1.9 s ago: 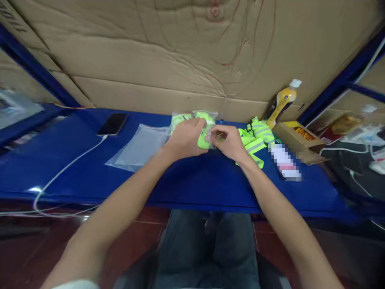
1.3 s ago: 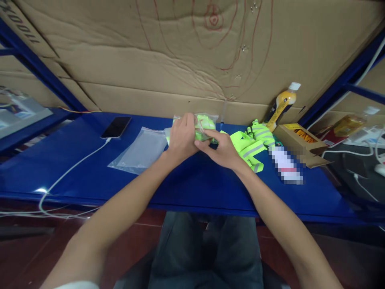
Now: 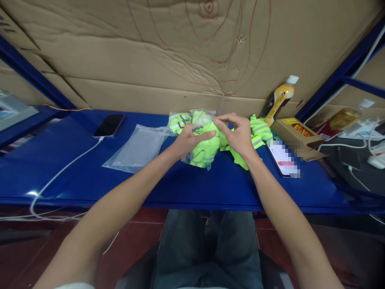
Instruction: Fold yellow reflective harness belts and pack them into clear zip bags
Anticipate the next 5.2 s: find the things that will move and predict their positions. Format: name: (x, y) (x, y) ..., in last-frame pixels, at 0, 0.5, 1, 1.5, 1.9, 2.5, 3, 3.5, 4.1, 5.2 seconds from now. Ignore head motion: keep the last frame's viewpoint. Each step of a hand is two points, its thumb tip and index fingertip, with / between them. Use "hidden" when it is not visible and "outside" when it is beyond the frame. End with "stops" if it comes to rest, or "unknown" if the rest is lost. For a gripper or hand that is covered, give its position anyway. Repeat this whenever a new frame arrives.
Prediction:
clear zip bag with yellow harness: (203, 145) (206, 150) (206, 137) (208, 140) (209, 137) (203, 138) (201, 138) (202, 140) (204, 133) (215, 97)
left hand: (218, 133)/(215, 128) (218, 129)/(217, 132) (208, 115)/(207, 120) (204, 114)/(203, 122) (203, 115)/(200, 121) (202, 116)/(198, 122) (207, 119)/(201, 120) (208, 120)/(202, 120) (217, 132)/(211, 123) (189, 112)/(184, 108)
right hand: (213, 118)/(212, 124) (207, 123)/(213, 132) (213, 120)/(214, 120) (218, 117)/(219, 119) (225, 115)/(227, 119) (209, 116)/(213, 118) (205, 119)/(209, 118) (204, 118)/(208, 118) (213, 113)/(216, 115) (207, 89)/(212, 98)

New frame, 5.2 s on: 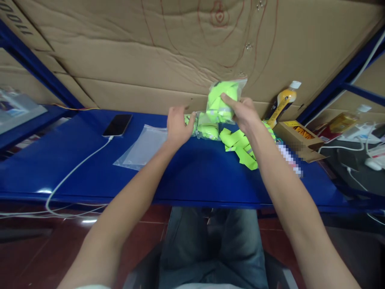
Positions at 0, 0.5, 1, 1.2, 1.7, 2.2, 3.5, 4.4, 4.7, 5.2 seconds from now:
clear zip bag with yellow harness: (224, 100) (200, 114) (203, 112) (203, 112) hidden hidden hidden hidden hidden hidden
yellow reflective harness belt: (241, 147) (241, 147) (245, 149) (245, 145) (249, 81) (241, 94) (232, 92) (225, 103) (228, 104) (226, 115)
left hand: (198, 113)/(193, 110) (186, 122)/(186, 114) (205, 127)/(198, 112) (206, 126)/(201, 112) (248, 87)/(237, 87) (218, 98)/(227, 92) (224, 95)/(221, 79) (220, 93)/(213, 83) (232, 77)/(227, 82) (228, 100)/(225, 91)
right hand: (217, 93)/(220, 101) (192, 113)/(203, 110) (232, 151)/(236, 138) (234, 139)/(236, 138) (233, 86)/(234, 82) (232, 95)/(229, 89) (225, 100)/(224, 71) (220, 110)/(219, 82) (225, 91)/(220, 85) (222, 101)/(220, 97)

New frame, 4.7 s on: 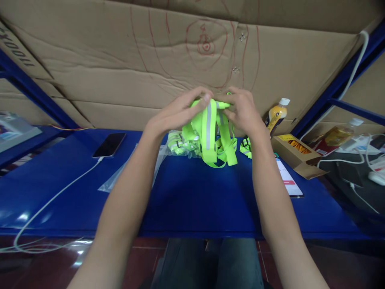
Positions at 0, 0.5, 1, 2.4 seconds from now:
yellow reflective harness belt: (211, 130) (210, 139) (210, 138) (214, 144)
left hand: (217, 101)/(214, 104) (215, 122)/(213, 112) (207, 117)/(203, 108) (213, 117)/(211, 106)
right hand: (214, 112)/(209, 105) (212, 121)/(210, 117) (208, 126)/(208, 109) (208, 106)/(210, 110)

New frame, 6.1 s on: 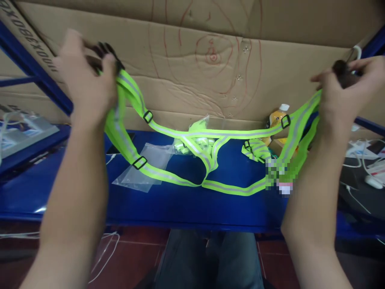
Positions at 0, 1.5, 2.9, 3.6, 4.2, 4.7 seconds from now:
yellow reflective harness belt: (208, 153) (214, 157) (208, 144) (216, 138) (212, 151) (213, 140)
left hand: (126, 58)/(111, 53) (217, 111)/(211, 88) (213, 96)/(203, 105) (224, 96)/(210, 93) (220, 111)/(215, 125) (215, 118)/(209, 101)
right hand: (309, 80)/(320, 73) (218, 122)/(219, 109) (226, 105)/(216, 93) (223, 104)/(220, 74) (221, 119)/(216, 119) (209, 129)/(205, 103)

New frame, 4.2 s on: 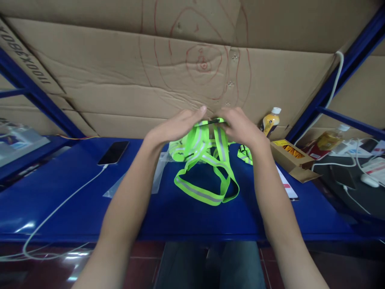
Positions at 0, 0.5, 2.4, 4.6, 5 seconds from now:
yellow reflective harness belt: (206, 157) (206, 146) (204, 140) (231, 122) (229, 131)
left hand: (211, 116)/(207, 131) (207, 124)/(200, 107) (196, 110)/(203, 128) (190, 127)/(177, 131) (222, 119)/(214, 109)
right hand: (214, 124)/(209, 125) (201, 135)/(197, 110) (204, 135)/(214, 132) (249, 91)/(253, 101) (239, 91)/(224, 92)

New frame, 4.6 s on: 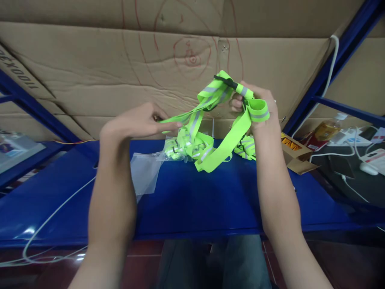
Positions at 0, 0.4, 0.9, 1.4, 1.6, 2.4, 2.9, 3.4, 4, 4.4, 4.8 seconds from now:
yellow reflective harness belt: (221, 116) (218, 126) (211, 132) (201, 137) (199, 139) (200, 131) (194, 126) (195, 126) (202, 124) (199, 123) (193, 147)
left hand: (180, 124)/(167, 129) (210, 114)/(203, 104) (195, 101)/(202, 89) (198, 93)/(203, 116) (201, 103)/(202, 114) (205, 113)/(198, 114) (198, 120)/(193, 105) (195, 102)/(186, 121) (209, 125)/(204, 117) (196, 104)/(194, 122) (198, 143)/(193, 136)
right hand: (236, 83)/(243, 93) (223, 83)/(211, 85) (224, 101)/(217, 91) (205, 119)/(210, 117) (204, 117)/(204, 116) (207, 123)/(211, 120) (196, 137)/(193, 113) (202, 116)/(196, 113) (204, 134)/(213, 126) (208, 117)/(209, 119) (202, 139)/(193, 125)

